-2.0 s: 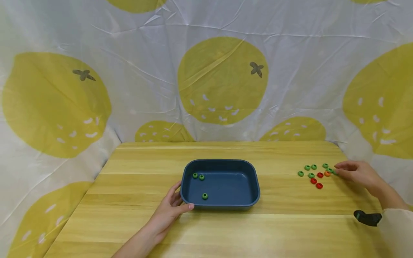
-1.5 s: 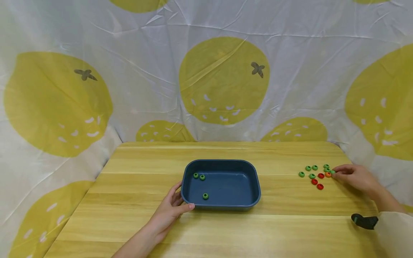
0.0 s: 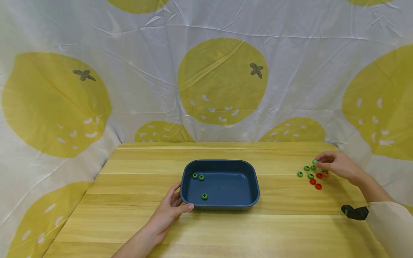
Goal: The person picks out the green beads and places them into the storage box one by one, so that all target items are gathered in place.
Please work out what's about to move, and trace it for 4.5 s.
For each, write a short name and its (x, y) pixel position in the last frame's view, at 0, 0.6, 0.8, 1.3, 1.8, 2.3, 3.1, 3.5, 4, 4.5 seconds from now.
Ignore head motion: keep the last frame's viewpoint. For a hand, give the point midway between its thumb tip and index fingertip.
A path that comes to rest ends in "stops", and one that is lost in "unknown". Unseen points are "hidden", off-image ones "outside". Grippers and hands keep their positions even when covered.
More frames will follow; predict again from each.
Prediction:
green bead: (314, 162) (303, 160) (296, 160) (280, 159) (265, 160) (254, 157) (233, 157) (222, 156) (207, 162) (208, 189)
right hand: (311, 163) (299, 162) (292, 162) (276, 161) (263, 162) (251, 160) (230, 159) (218, 159) (203, 164) (197, 163)

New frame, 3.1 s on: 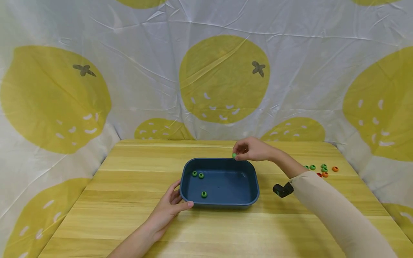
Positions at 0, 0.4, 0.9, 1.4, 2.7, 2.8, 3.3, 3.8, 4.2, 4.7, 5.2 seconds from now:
green bead: (234, 156) (222, 155) (207, 160) (208, 187) stops
right hand: (230, 158) (218, 158) (203, 162) (197, 161) (224, 160) (226, 159) (237, 159) (248, 159) (260, 161) (276, 159) (295, 157)

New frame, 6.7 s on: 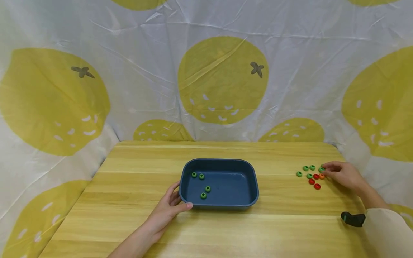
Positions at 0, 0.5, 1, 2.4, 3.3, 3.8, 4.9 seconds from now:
green bead: (322, 171) (321, 170) (315, 164) (284, 160) (266, 159) (252, 156) (220, 158)
right hand: (318, 170) (318, 171) (312, 165) (280, 162) (262, 162) (248, 159) (216, 160)

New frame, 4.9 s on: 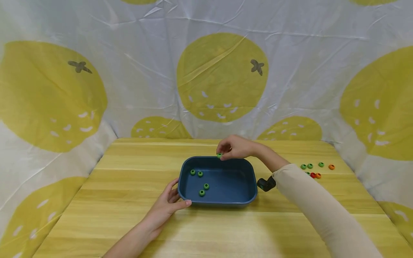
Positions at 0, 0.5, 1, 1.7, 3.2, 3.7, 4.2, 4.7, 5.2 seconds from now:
green bead: (219, 156) (209, 158) (205, 174) stops
right hand: (214, 158) (203, 161) (210, 159) (228, 157) (285, 149) (303, 152) (315, 157) (316, 164) (313, 165)

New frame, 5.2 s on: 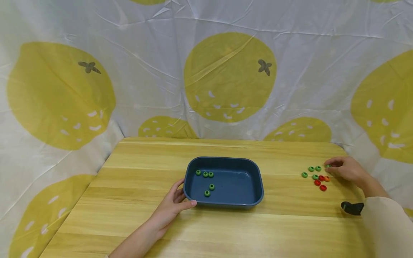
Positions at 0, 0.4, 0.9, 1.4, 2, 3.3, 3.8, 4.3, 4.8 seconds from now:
green bead: (328, 167) (331, 161) (322, 159) (308, 154) (290, 154) (256, 153) (240, 154) (227, 156) (211, 162)
right hand: (322, 167) (324, 163) (317, 158) (301, 156) (284, 157) (250, 156) (235, 157) (220, 158) (204, 164)

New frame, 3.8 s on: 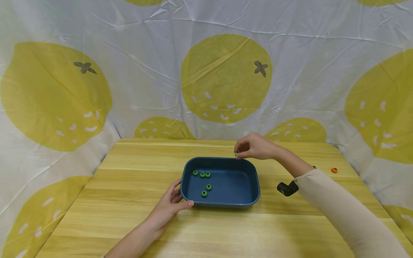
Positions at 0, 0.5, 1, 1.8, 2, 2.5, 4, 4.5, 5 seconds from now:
green bead: (237, 154) (223, 156) (208, 162) (196, 190) stops
right hand: (231, 157) (217, 158) (201, 165) (209, 163) (212, 162) (227, 160) (280, 151) (300, 155) (309, 166)

